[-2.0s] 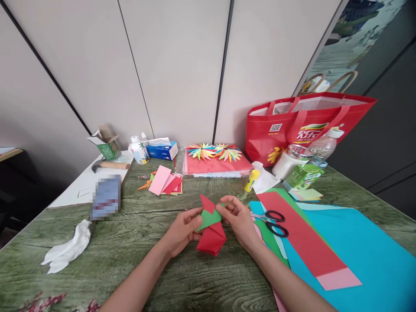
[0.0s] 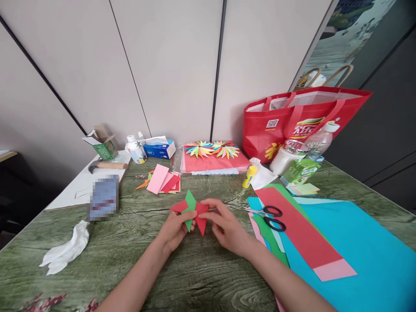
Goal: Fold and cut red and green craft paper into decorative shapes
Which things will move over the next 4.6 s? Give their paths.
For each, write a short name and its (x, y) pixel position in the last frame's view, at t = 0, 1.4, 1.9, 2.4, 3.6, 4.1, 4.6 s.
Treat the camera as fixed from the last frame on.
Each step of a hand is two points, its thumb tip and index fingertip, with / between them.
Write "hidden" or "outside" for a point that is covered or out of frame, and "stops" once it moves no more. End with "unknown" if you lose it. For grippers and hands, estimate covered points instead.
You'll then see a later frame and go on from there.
red and green folded paper star: (191, 211) (197, 213) (198, 214) (196, 213) (197, 215) (200, 219) (195, 214)
left hand: (200, 213)/(197, 213) (204, 215)/(207, 215) (209, 224)/(211, 218) (208, 220)/(204, 213) (200, 210)/(200, 203) (208, 218)/(202, 209) (201, 213)/(196, 215)
right hand: (211, 223)/(197, 218) (208, 217)/(207, 220) (210, 213)/(209, 213) (208, 215)/(206, 223) (206, 222)/(200, 227) (208, 215)/(208, 220) (202, 219)/(206, 231)

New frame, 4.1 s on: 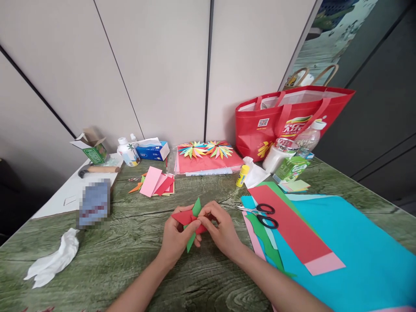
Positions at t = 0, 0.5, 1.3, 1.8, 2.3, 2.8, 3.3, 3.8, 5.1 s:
red and green folded paper star: (192, 221) (187, 216) (189, 220) (186, 220) (186, 221) (185, 221) (184, 221) (184, 221) (188, 222)
left hand: (201, 220)/(195, 211) (194, 215)/(188, 218) (194, 223)/(198, 202) (196, 219)/(197, 209) (196, 217)/(197, 211) (197, 215)/(196, 209) (194, 214)/(196, 213) (193, 212)/(196, 214) (188, 207)/(199, 230)
right hand: (201, 217)/(200, 222) (194, 222)/(199, 234) (194, 230)/(199, 239) (197, 220)/(202, 224) (198, 218)/(201, 225) (197, 218)/(201, 227) (196, 222)/(200, 226) (196, 218)/(199, 223) (195, 220)/(199, 217)

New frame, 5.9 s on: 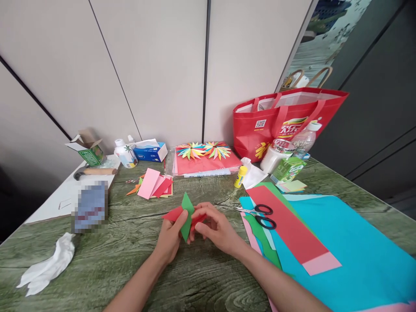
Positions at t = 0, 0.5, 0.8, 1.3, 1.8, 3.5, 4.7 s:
red and green folded paper star: (186, 216) (173, 208) (172, 209) (174, 210) (174, 209) (177, 213) (180, 211)
black-handled scissors: (259, 215) (244, 210) (243, 213) (237, 209) (213, 207) (204, 233) (202, 232)
left hand: (190, 211)/(195, 219) (178, 205)/(182, 200) (174, 203)/(181, 199) (176, 201)/(183, 201) (183, 208)/(183, 200) (179, 215)/(185, 209) (182, 212)/(184, 205)
right hand: (195, 223)/(193, 219) (259, 213)/(249, 208) (253, 214)/(248, 214) (246, 214)/(239, 212) (222, 210)/(212, 208) (203, 225)/(194, 237) (201, 221)/(193, 231)

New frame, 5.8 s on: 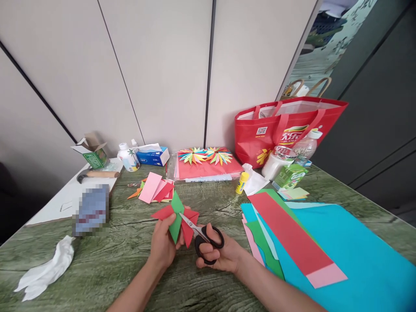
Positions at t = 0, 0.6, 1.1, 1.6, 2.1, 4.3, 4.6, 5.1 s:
red and green folded paper star: (177, 217) (179, 218) (179, 223) (177, 224) (176, 230) (178, 234) (171, 230) (172, 230)
black-handled scissors: (203, 237) (201, 235) (200, 239) (202, 240) (198, 242) (195, 241) (206, 225) (219, 206)
left hand: (178, 213)/(186, 208) (178, 213)/(188, 210) (177, 207)/(187, 212) (174, 208)/(183, 198) (175, 207)/(181, 211) (180, 208)/(183, 217) (172, 204)/(174, 211) (172, 204)/(174, 211)
right hand: (209, 223)/(197, 237) (208, 228)/(199, 236) (194, 246)/(202, 237) (203, 238)/(203, 241) (201, 235)/(196, 244) (188, 242)/(199, 246) (206, 232)/(209, 226) (226, 214)/(217, 208)

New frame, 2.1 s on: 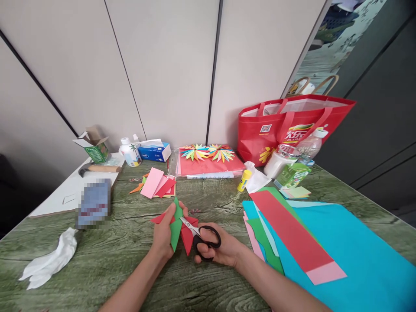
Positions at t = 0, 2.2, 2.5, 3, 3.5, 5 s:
black-handled scissors: (202, 237) (198, 236) (208, 221) (221, 203) (224, 204) (232, 200)
left hand: (177, 203)/(183, 206) (182, 204)/(185, 212) (174, 200)/(176, 207) (175, 200)/(176, 206) (177, 202)/(179, 208) (184, 207)/(186, 216)
right hand: (204, 230)/(198, 239) (191, 237)/(201, 241) (208, 228)/(211, 222) (227, 211)/(219, 204) (232, 208)/(228, 208) (186, 233)/(192, 239)

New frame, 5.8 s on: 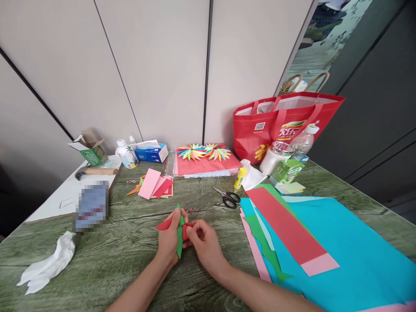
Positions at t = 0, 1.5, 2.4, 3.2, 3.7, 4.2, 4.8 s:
red and green folded paper star: (179, 230) (180, 228) (184, 227) (190, 218) (187, 217) (188, 219) (186, 221)
left hand: (184, 208)/(187, 216) (182, 207)/(186, 214) (190, 213)/(193, 216) (197, 219)/(196, 227) (197, 220)/(197, 226) (198, 221)/(194, 227) (200, 225)/(194, 226)
right hand: (187, 226)/(191, 236) (188, 225)/(191, 231) (192, 220)/(199, 227) (197, 226)/(201, 230) (197, 220)/(202, 234) (198, 218)/(198, 225) (196, 223)/(199, 228)

